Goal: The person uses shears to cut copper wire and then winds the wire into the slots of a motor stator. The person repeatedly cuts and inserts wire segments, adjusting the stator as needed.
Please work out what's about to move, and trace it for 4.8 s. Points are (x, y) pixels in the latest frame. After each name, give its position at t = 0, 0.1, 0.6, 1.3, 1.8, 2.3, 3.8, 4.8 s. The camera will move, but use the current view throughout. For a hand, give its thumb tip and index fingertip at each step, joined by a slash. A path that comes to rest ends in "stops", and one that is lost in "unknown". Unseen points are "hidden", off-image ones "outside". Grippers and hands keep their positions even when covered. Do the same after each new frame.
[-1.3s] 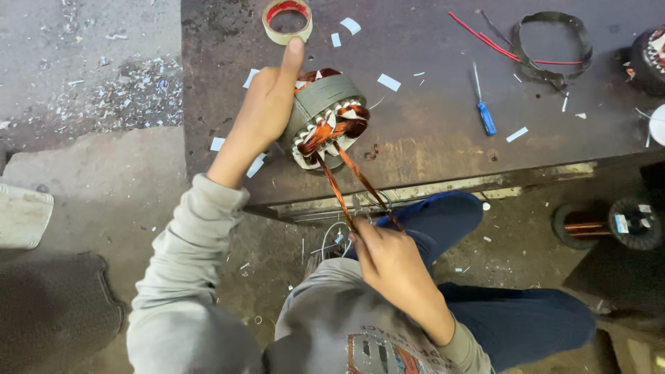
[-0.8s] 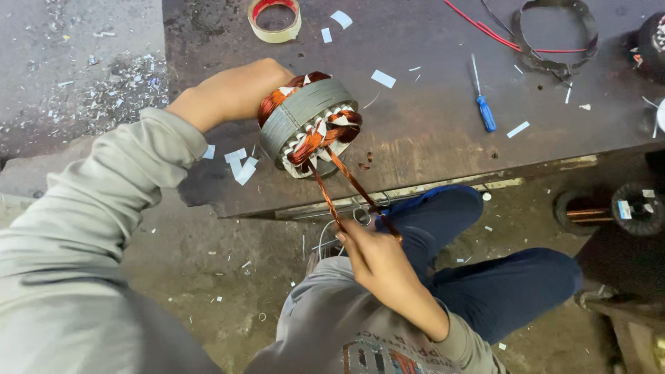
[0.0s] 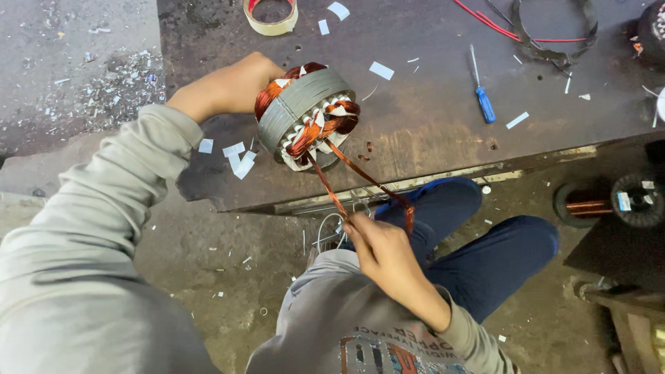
copper wire coil loop: (336, 199) (340, 204) (330, 191) (334, 190) (341, 200) (344, 193) (349, 197) (339, 203)
left hand: (285, 102)/(283, 93) (292, 103)/(282, 93) (278, 106)/(281, 97) (273, 107)/(279, 98) (295, 115)/(293, 106) (289, 111)/(292, 96) (271, 52)/(288, 68) (329, 215)/(352, 212)
right hand: (348, 230)/(355, 228) (365, 249)/(370, 249) (333, 202)/(319, 207) (336, 205)/(330, 207) (374, 255)/(365, 239) (345, 222)/(340, 206) (368, 242)/(370, 227) (373, 253)/(375, 240)

